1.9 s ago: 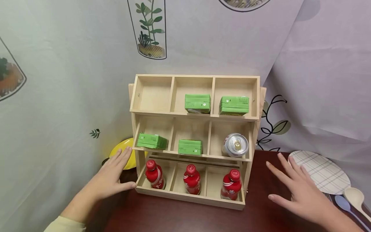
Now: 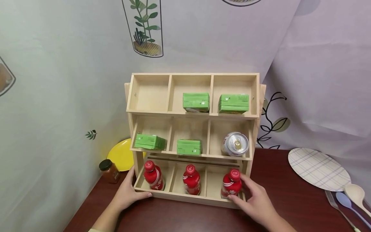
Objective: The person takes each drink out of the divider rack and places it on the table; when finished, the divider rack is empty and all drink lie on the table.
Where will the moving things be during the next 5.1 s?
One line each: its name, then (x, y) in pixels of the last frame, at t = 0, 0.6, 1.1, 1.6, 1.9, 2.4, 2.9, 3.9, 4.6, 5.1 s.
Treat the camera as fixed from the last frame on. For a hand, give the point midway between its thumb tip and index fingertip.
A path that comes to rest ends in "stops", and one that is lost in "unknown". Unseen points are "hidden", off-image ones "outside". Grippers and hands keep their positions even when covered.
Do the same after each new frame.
red drink bottle: (231, 184) (232, 183) (234, 184) (240, 182) (248, 177) (271, 170) (268, 172) (266, 163) (263, 151) (262, 145)
right hand: (229, 189) (232, 188) (234, 189) (241, 184) (251, 181) (274, 172) (272, 173) (268, 166) (263, 154) (260, 151)

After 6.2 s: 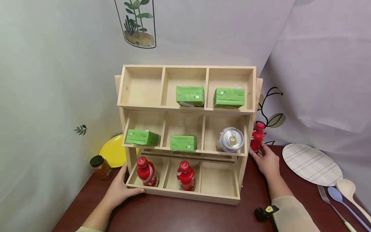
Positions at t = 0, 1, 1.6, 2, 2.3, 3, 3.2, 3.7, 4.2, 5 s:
right hand: (254, 147) (258, 154) (257, 167) (252, 178) (248, 182) (230, 190) (227, 188) (208, 187) (187, 185) (185, 181)

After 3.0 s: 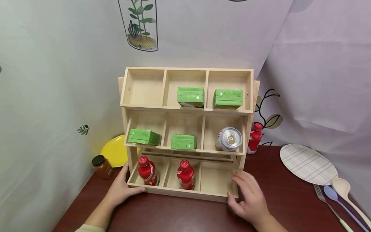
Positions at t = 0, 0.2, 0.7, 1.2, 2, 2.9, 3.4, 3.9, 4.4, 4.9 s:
red drink bottle: (185, 175) (185, 175) (185, 175) (185, 175) (187, 176) (197, 181) (206, 196) (217, 207) (227, 212) (239, 210)
right hand: (229, 188) (226, 186) (208, 185) (187, 183) (185, 179) (197, 183) (204, 199) (217, 210) (228, 216) (240, 214)

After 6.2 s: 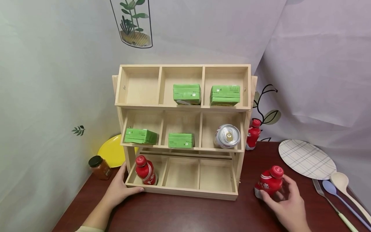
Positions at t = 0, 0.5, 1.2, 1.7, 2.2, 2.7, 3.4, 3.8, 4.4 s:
red drink bottle: (269, 182) (271, 167) (272, 151) (271, 143) (269, 137) stops
right hand: (271, 186) (272, 170) (274, 153) (273, 145) (271, 139) (270, 140) (270, 150) (261, 164) (249, 187)

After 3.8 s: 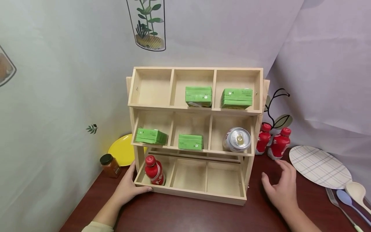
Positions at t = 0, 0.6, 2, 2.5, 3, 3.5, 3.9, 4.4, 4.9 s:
right hand: (271, 169) (258, 192) (218, 198) (197, 197) (186, 190) (174, 185) (166, 177) (156, 173) (153, 173)

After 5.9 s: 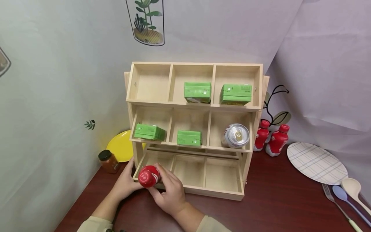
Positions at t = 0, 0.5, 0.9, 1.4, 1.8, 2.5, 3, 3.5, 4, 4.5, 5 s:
red drink bottle: (150, 176) (156, 178) (156, 188) (161, 201) (166, 206) (181, 208) (198, 210) (214, 208) (230, 208) (245, 210) (263, 208)
right hand: (148, 177) (153, 179) (154, 191) (158, 204) (161, 211) (176, 214) (193, 215) (209, 214) (224, 214) (239, 215) (258, 213)

